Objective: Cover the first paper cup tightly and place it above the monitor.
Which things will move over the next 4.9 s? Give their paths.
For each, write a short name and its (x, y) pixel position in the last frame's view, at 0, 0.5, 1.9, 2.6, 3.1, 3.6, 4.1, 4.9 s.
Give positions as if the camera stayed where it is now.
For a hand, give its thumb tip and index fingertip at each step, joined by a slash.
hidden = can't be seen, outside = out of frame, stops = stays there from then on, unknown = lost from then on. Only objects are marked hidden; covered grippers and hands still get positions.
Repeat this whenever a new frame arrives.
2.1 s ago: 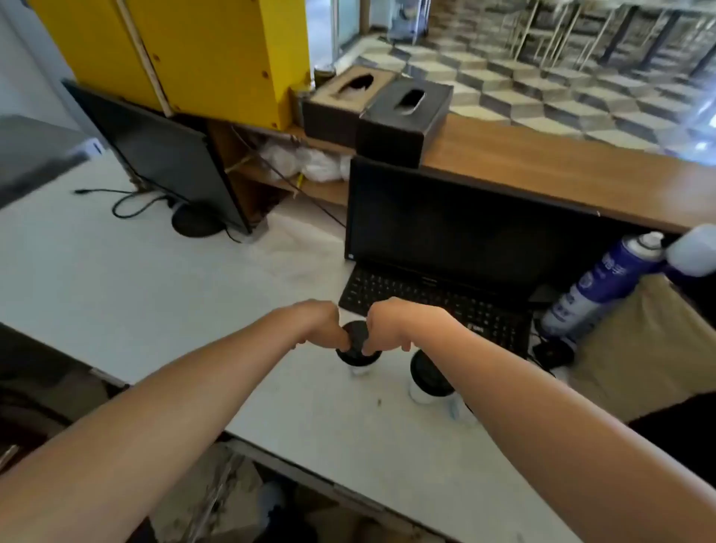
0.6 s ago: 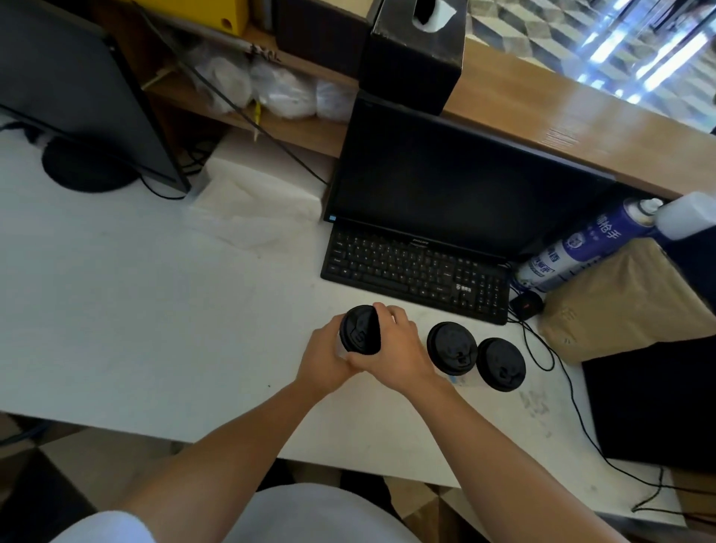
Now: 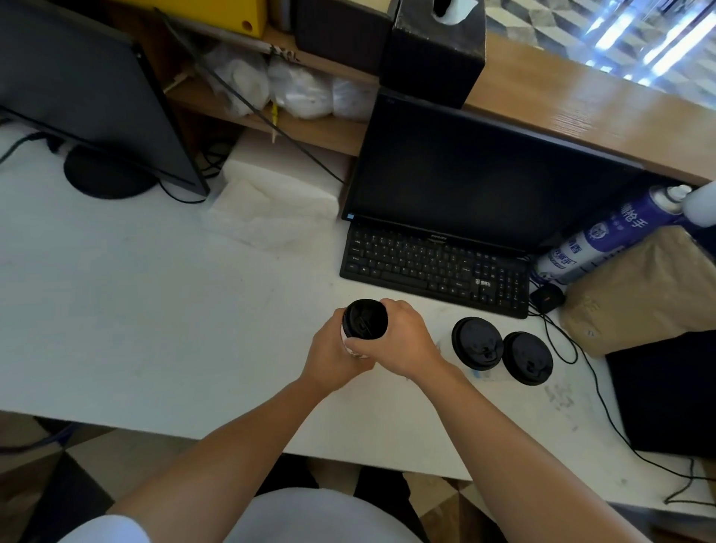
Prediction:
white paper cup with black lid: (364, 325) (359, 326) (362, 300) (367, 312) (356, 305) (360, 308) (353, 324) (363, 287)
left hand: (380, 358)/(366, 317) (375, 359)/(362, 317) (387, 331)/(372, 303) (396, 346)/(382, 311) (384, 336)/(360, 292) (382, 342)/(353, 285) (311, 364)/(279, 314) (308, 366)/(278, 328)
right hand: (347, 343)/(370, 320) (342, 345)/(367, 323) (345, 295)/(355, 283) (351, 307)/(355, 288) (339, 301)/(357, 262) (343, 329)/(364, 286) (339, 336)/(359, 302) (369, 309)/(364, 258)

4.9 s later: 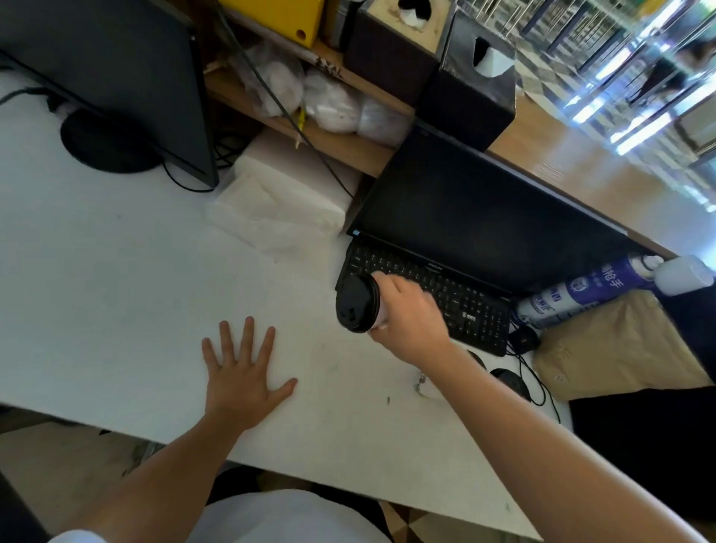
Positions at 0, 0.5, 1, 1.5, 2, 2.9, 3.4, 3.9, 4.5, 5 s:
white paper cup with black lid: (367, 305) (425, 220) (409, 248) (393, 248) (381, 296) (436, 263) (487, 218) (561, 104) (532, 120) (530, 120)
left hand: (294, 377)/(266, 333) (293, 377)/(262, 336) (293, 376)/(262, 333) (293, 377)/(260, 333) (294, 374)/(266, 326) (476, 301)/(473, 242) (531, 252)/(539, 195) (594, 139)/(606, 85) (570, 148)/(573, 110) (566, 150)/(550, 114)
right hand: (370, 326)/(372, 275) (394, 268)/(378, 220) (388, 290)/(375, 250) (396, 283)/(395, 215) (380, 318)/(400, 280) (458, 280)/(479, 237) (518, 227)/(539, 189) (622, 95)/(632, 64) (566, 110)/(587, 93) (563, 117)/(584, 102)

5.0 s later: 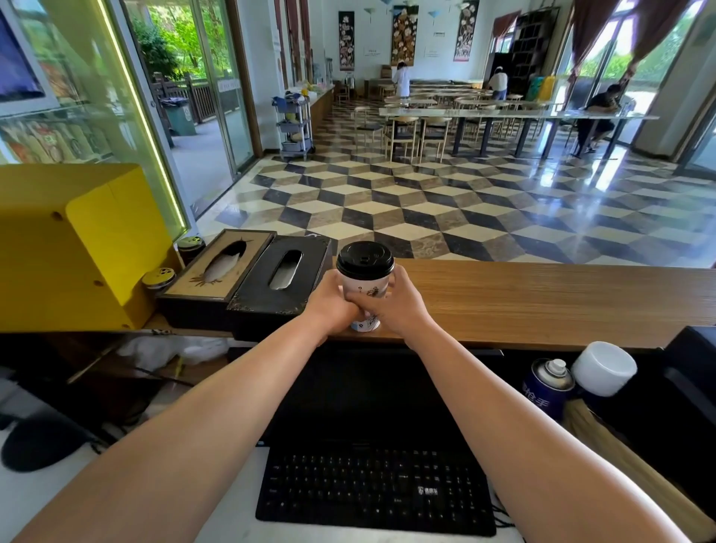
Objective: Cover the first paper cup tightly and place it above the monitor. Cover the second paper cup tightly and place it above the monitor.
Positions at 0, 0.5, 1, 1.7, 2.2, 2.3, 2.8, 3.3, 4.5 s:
white paper cup with black lid: (365, 283) (364, 309) stops
left hand: (369, 317)/(352, 288) (333, 377)/(329, 342) outside outside outside outside outside outside outside
right hand: (346, 296)/(378, 266) (353, 367)/(366, 333) outside outside outside outside outside outside outside

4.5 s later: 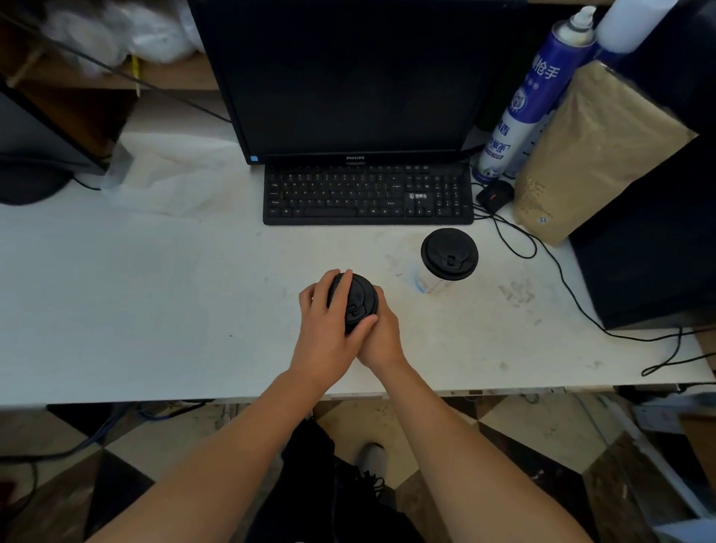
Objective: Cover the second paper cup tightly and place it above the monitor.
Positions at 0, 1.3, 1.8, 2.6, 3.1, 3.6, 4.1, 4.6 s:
white paper cup with black lid: (356, 305) (356, 305) (352, 297) (325, 286) (336, 207) (314, 150) (315, 206) (301, 223)
left hand: (371, 312)/(347, 270) (370, 289)/(370, 253) (360, 282)/(358, 251) (276, 327)/(244, 305) stops
right hand: (358, 300)/(346, 305) (321, 325)/(333, 274) (321, 329)/(347, 274) (307, 309)/(334, 260) (343, 234)/(307, 182) (325, 193)/(281, 159) (317, 236)/(285, 206) (286, 254)/(300, 196)

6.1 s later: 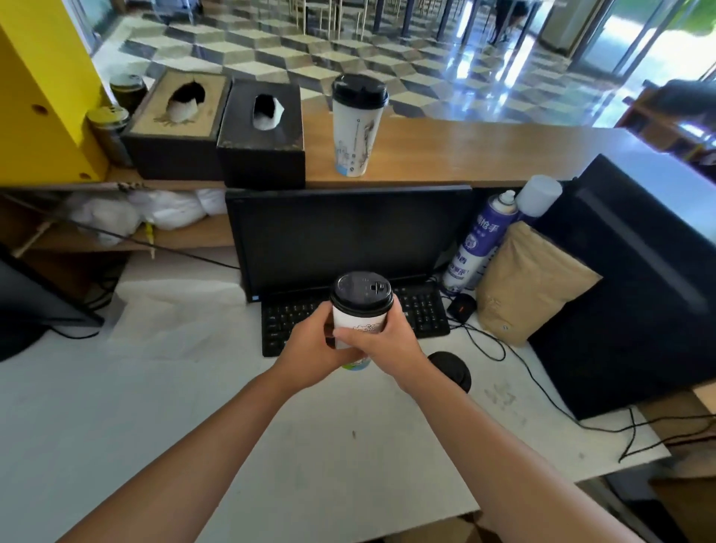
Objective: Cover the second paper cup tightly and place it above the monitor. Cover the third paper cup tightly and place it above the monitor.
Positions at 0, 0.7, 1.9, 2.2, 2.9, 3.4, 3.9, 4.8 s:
white paper cup with black lid: (360, 317) (441, 134) (420, 132) (426, 126) (423, 160) stops
white paper cup with black lid: (449, 373) (449, 373) (449, 373) (449, 373) (449, 373) (449, 373) (449, 373) (425, 401)
left hand: (368, 351)/(354, 305) (455, 166)/(433, 123) (431, 159)/(412, 133) (441, 163)/(408, 140) (416, 291)/(410, 275) (373, 472)/(361, 425) (371, 490)/(344, 443) (428, 408)/(381, 375)
right hand: (334, 337)/(362, 295) (428, 141)/(447, 104) (414, 148)/(427, 128) (426, 150)/(456, 129) (434, 298)/(425, 277) (448, 471)/(450, 450) (461, 474)/(456, 446) (411, 432)/(416, 389)

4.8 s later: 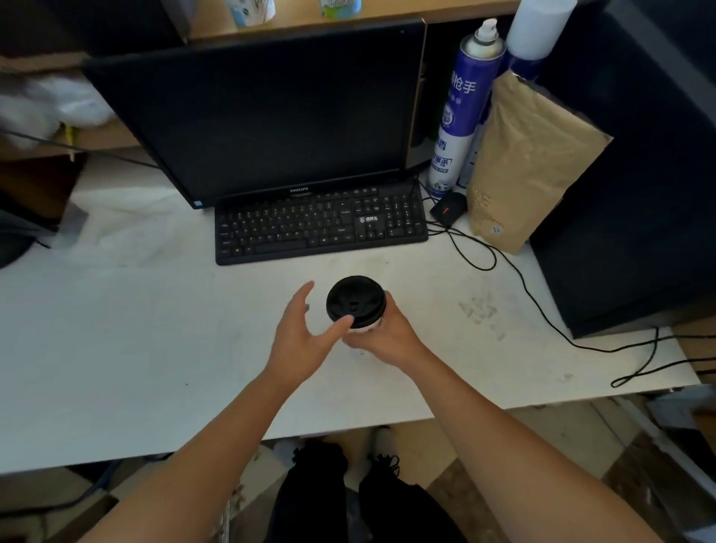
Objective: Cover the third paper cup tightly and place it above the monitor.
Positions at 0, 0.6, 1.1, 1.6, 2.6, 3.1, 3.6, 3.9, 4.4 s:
white paper cup with black lid: (357, 308) (346, 324) (346, 318) (359, 317) (353, 311) (376, 300) (365, 287) (374, 217) (363, 232)
left hand: (349, 314)/(311, 279) (351, 322)/(348, 293) (351, 313)/(345, 288) (351, 270)/(354, 272) (322, 260)/(339, 262) (299, 344)/(263, 322) (296, 346)/(264, 322) stops
right hand: (342, 339)/(359, 297) (334, 364)/(340, 312) (331, 351)/(347, 303) (337, 346)/(347, 294) (330, 338)/(335, 283) (347, 322)/(360, 277) (344, 324)/(359, 274) (372, 247)/(344, 192) (349, 254)/(324, 229)

